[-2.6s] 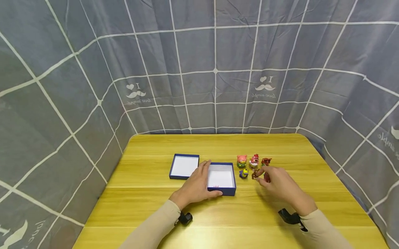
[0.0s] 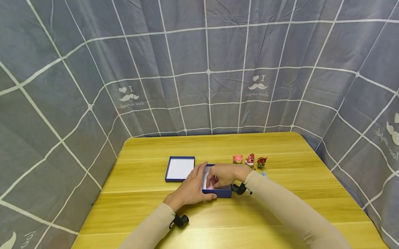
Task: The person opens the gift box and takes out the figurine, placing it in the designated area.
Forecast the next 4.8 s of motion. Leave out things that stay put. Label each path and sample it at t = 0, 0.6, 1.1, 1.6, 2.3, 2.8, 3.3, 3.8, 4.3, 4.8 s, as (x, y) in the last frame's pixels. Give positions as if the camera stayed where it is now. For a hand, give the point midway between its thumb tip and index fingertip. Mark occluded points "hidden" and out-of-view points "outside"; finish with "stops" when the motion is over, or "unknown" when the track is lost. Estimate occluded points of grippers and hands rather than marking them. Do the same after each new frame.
small round pink figurine: hidden (212, 185) (211, 182) (212, 181) (213, 178) (214, 177) (215, 177) stops
right hand: (209, 190) (209, 186) (208, 183) (208, 182) (210, 179) stops

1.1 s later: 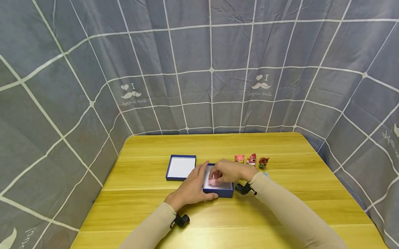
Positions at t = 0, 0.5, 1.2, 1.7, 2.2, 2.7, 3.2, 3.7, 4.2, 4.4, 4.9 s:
small round pink figurine: (213, 182) (213, 181) (214, 178) (216, 177) (216, 176) (217, 175) (218, 176) (219, 176) (222, 176) (223, 176) (227, 176)
right hand: (210, 183) (210, 182) (211, 179) (214, 179) (214, 179) (214, 179) (214, 179) (214, 178) (216, 178) (217, 179) (219, 179)

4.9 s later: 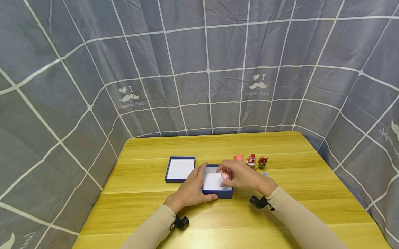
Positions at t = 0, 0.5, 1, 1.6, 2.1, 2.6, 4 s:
small round pink figurine: (225, 176) (228, 177) (233, 177) (239, 178) (242, 182) (242, 187) (240, 189)
right hand: (217, 180) (221, 181) (227, 180) (235, 179) (238, 184) (239, 188) (238, 191)

